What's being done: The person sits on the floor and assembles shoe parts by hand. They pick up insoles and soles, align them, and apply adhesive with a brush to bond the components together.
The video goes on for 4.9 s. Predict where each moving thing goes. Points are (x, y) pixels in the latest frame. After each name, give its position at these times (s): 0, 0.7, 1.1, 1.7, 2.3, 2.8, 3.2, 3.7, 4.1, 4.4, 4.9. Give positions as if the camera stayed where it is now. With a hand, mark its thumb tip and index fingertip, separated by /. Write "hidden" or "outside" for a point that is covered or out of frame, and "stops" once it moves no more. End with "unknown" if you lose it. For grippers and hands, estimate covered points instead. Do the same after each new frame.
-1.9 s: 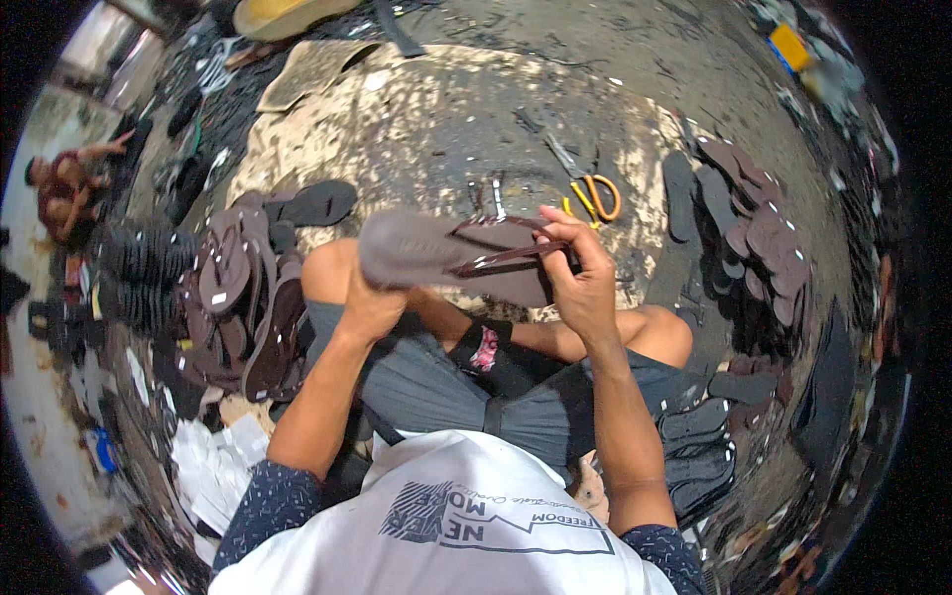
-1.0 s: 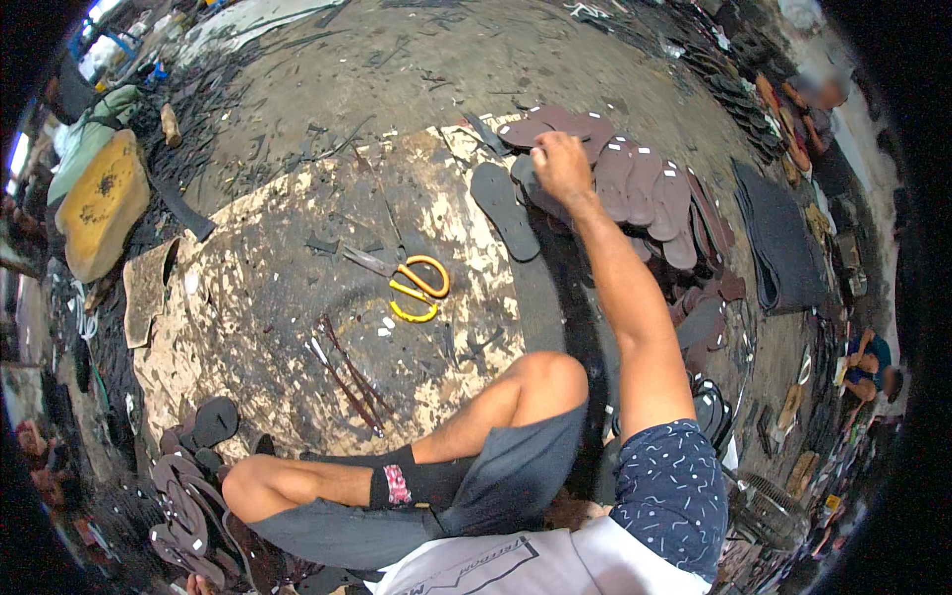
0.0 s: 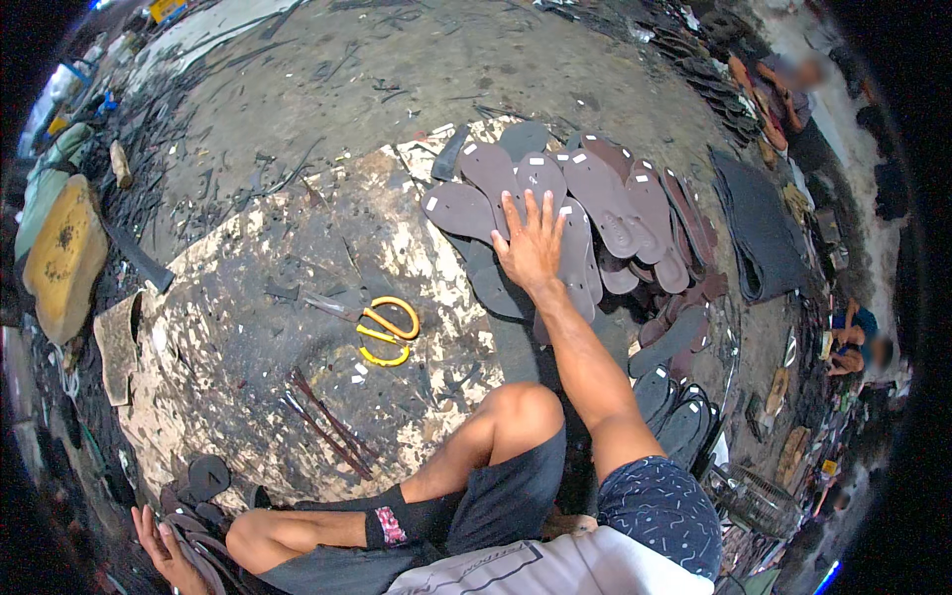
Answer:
brown sole with white sticker: (463, 211) (466, 214) (353, 320) (255, 453) (278, 491) (256, 488) (266, 488) (262, 496) (239, 498) (239, 475) (307, 471)
brown sole with white sticker: hidden hidden hidden hidden hidden hidden hidden hidden (699, 248) (703, 264) (605, 260)
brown sole with white sticker: hidden hidden hidden hidden (685, 374) (713, 375) stops
sole with brown top and grey underside: hidden hidden (692, 220) (692, 220) (692, 220) (693, 225) (659, 224) (580, 241) stops
left hand: (156, 526)/(142, 508) (151, 505)/(131, 478) (329, 333)/(317, 302) (193, 438)/(198, 415) (206, 455)/(216, 448) (175, 478)/(186, 483) (188, 475)/(195, 476) (184, 486)/(196, 499) (168, 488)/(184, 490) (171, 471)/(180, 449) (229, 446)/(243, 431)
right hand: (498, 234)/(509, 195) (466, 226)/(467, 206) (391, 349)/(383, 324) (663, 269)/(689, 263) (681, 370)/(694, 373) (695, 249)/(702, 250) (655, 283)/(668, 257) (645, 200)/(673, 203) (702, 297)/(705, 278) (706, 328)/(711, 304) (655, 344)/(646, 312)

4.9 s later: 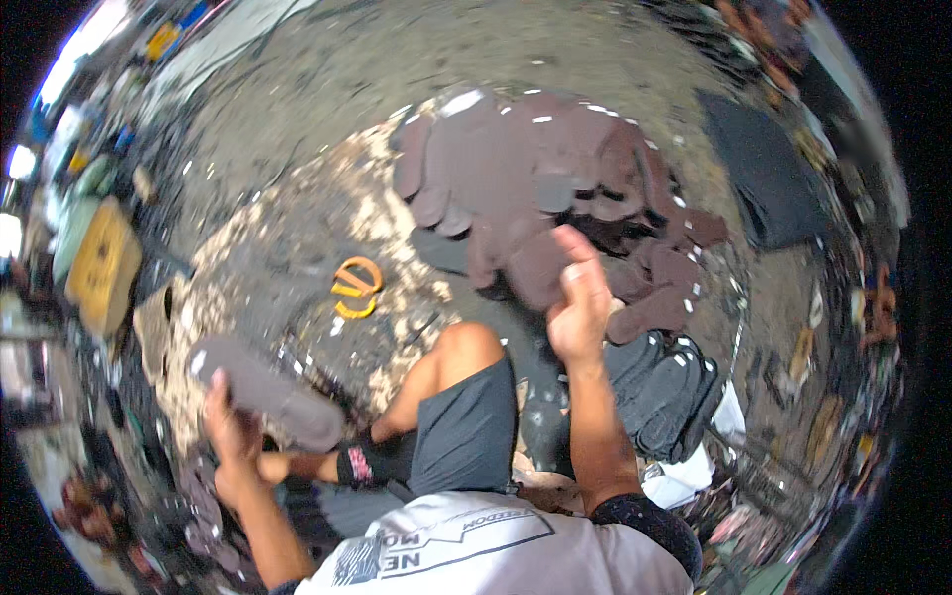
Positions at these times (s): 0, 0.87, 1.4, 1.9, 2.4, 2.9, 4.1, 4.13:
brown sole with white sticker: (268, 393) (225, 397) (213, 394) (205, 392) (219, 406) (329, 427) stops
brown sole with white sticker: (498, 193) (253, 437) (243, 436) (241, 438) (251, 444) (250, 397) (272, 479) (272, 479)
thin brown strap: (312, 383) (312, 383) (312, 383) (312, 383) hidden hidden (270, 427) (272, 426)
brown sole with white sticker: hidden (503, 216) (482, 202) (479, 225) (493, 187) (472, 194) stops
dark grey sole: hidden hidden hidden (421, 228) (388, 239) stops
left hand: (215, 373)/(230, 367) (203, 422)/(202, 412) (196, 425)/(196, 412) (188, 429)/(190, 412) (195, 436)/(197, 422) (221, 393)/(201, 384) (250, 459)/(235, 434) (251, 456)/(236, 431)
right hand: (570, 271)/(558, 239) (486, 186)/(479, 165) (442, 211)/(451, 178) (498, 252)/(497, 234) (494, 225)/(506, 203) (309, 348)/(320, 335) (269, 462)/(250, 453) (270, 460)/(252, 451)

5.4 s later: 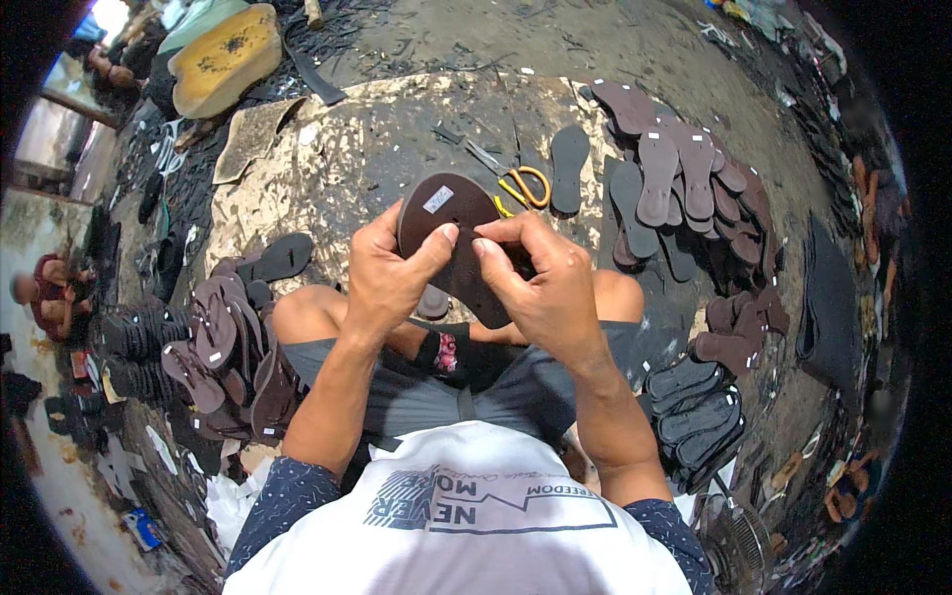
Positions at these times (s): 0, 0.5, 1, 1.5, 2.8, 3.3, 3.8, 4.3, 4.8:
brown sole with white sticker: (458, 245) (462, 241) (514, 214) (492, 176) (386, 265) (384, 256) (380, 250) (398, 235) (408, 245)
thin brown strap: (476, 235) (542, 270) (585, 294) (507, 201) (438, 336) (434, 333) (411, 318) (382, 253) (414, 269)
left hand: (451, 229)/(450, 210) (458, 264)/(456, 238) (493, 223)/(499, 197) (406, 148)/(416, 129) (351, 199)/(372, 174) (383, 229)/(384, 215) (405, 252)/(403, 240) (422, 256)/(371, 193) (415, 266)/(416, 236)
right hand: (485, 253)/(492, 239) (476, 257)/(486, 244) (520, 226)/(536, 223) (489, 260)/(498, 262) (429, 256)/(420, 242) (437, 220)/(443, 208) (413, 243)/(428, 235) (406, 257)/(413, 246) (422, 263)/(439, 257)

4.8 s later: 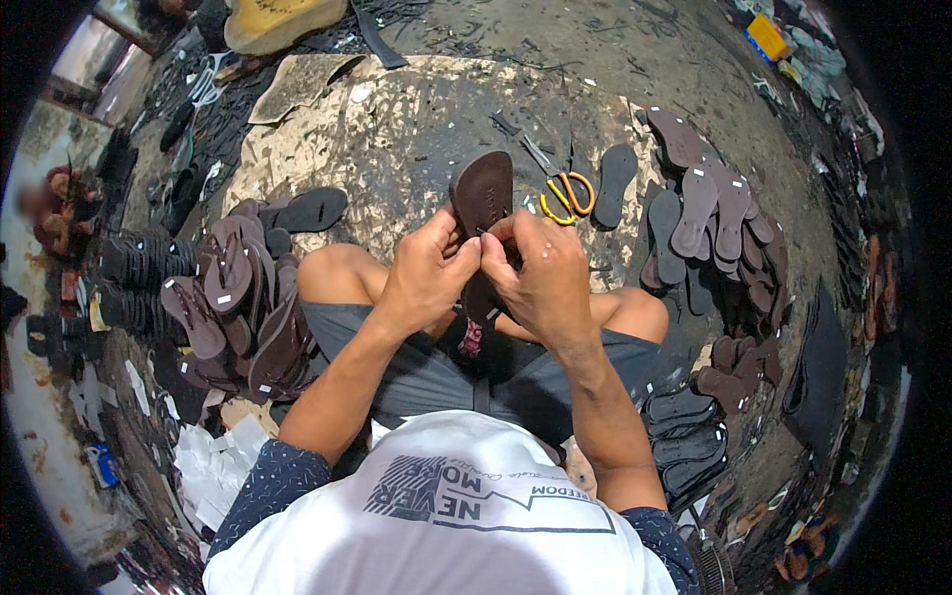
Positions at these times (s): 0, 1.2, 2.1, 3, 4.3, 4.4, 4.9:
brown sole with white sticker: hidden (473, 204) (382, 367) (382, 367) (387, 293) (395, 284) (412, 252)
brown sole with white sticker: (482, 220) (228, 263) stops
thin brown strap: (485, 245) (226, 272) stops
thin brown strap: hidden hidden (439, 196) (416, 211) (509, 389) (502, 382) (423, 266)
left hand: (478, 243)/(481, 214) (341, 218)/(326, 187) (433, 206)/(433, 189) (410, 226)/(407, 181) (360, 273)/(358, 253) (372, 270)/(370, 254) (405, 269)/(400, 238)
right hand: (489, 241)/(506, 240) (461, 244)/(478, 206) (449, 214)/(453, 212) (452, 240)/(437, 211) (588, 551)/(548, 543) (521, 474)/(505, 449) (430, 273)/(442, 263)

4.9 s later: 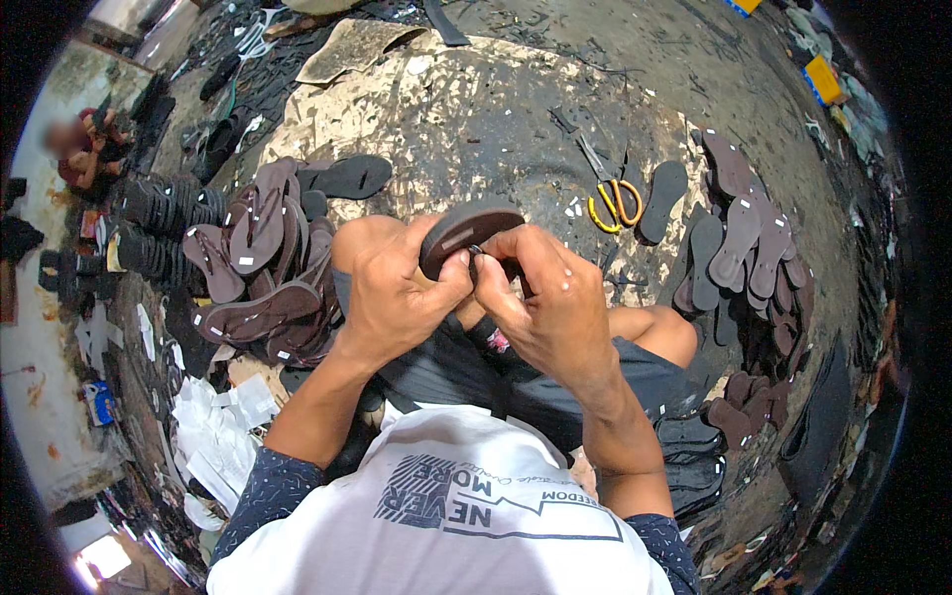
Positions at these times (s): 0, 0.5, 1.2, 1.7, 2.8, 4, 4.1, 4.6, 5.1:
brown sole with white sticker: (467, 238) (498, 221) (521, 219) (510, 179) (469, 218) (489, 205) (510, 201) (525, 209) (455, 188)
thin brown strap: (479, 256) (503, 227) (526, 222) (528, 189) (505, 285) (504, 237) (511, 250) (514, 243) (486, 194)
left hand: (459, 256)/(458, 222) (490, 254)/(492, 212) (507, 242)/(512, 190) (450, 191)/(448, 168) (473, 164)/(486, 139) (508, 237)/(480, 168) (520, 252)/(481, 154) (502, 243)/(505, 207) (428, 205)/(434, 175)
right hand: (486, 264)/(500, 256) (507, 238)/(521, 231) (531, 225)/(540, 216) (521, 272)/(515, 260) (566, 242)/(553, 244) (510, 238)/(524, 227) (509, 235)/(519, 224) (515, 242)/(529, 241) (531, 227)/(546, 201)

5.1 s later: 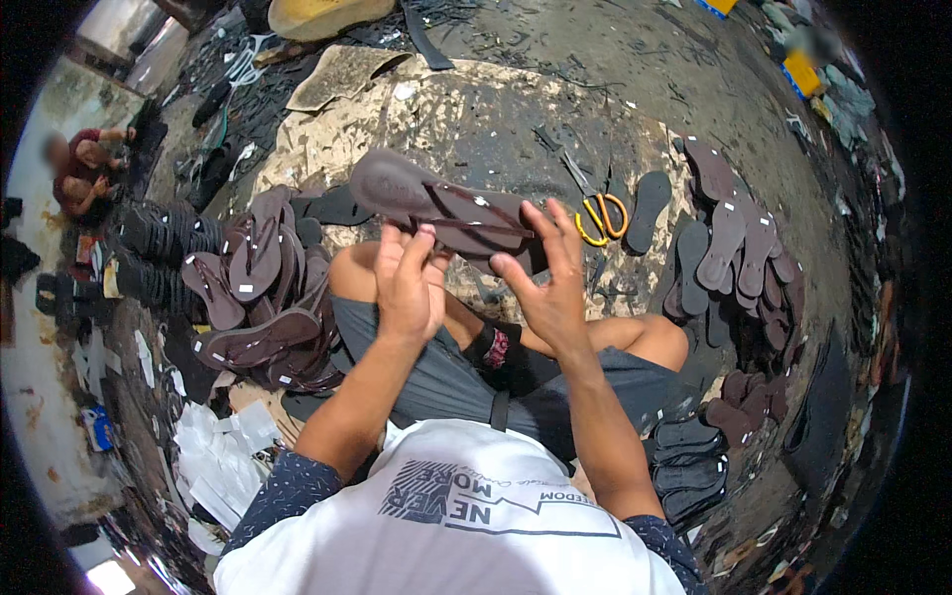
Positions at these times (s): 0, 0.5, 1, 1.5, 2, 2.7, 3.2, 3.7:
brown sole with white sticker: (446, 213) (305, 237) (241, 270) stops
thin brown strap: (476, 217) (305, 225) (239, 262) stops
yellow-handled scissors: (589, 201) (589, 201) (589, 201) (609, 217) hidden hidden hidden hidden
black rubber sheet: hidden hidden hidden (184, 380) (200, 343) (123, 452) (224, 199) (551, 189)
dark grey sole: (647, 211) (647, 211) (751, 221) hidden hidden hidden hidden hidden
left hand: (421, 230)/(425, 202) (235, 271)/(238, 257) (193, 300)/(183, 288) (221, 420)/(212, 416) (230, 357)/(208, 378) (161, 486)/(146, 485) (217, 317)/(188, 294) (518, 225)/(515, 186)
right hand: (520, 247)/(533, 221) (551, 201)/(565, 179) (681, 205)/(711, 201) (623, 227)/(629, 220) (566, 292)/(576, 278) (476, 308)/(480, 282) (567, 248)/(587, 212) (576, 235)/(560, 197)

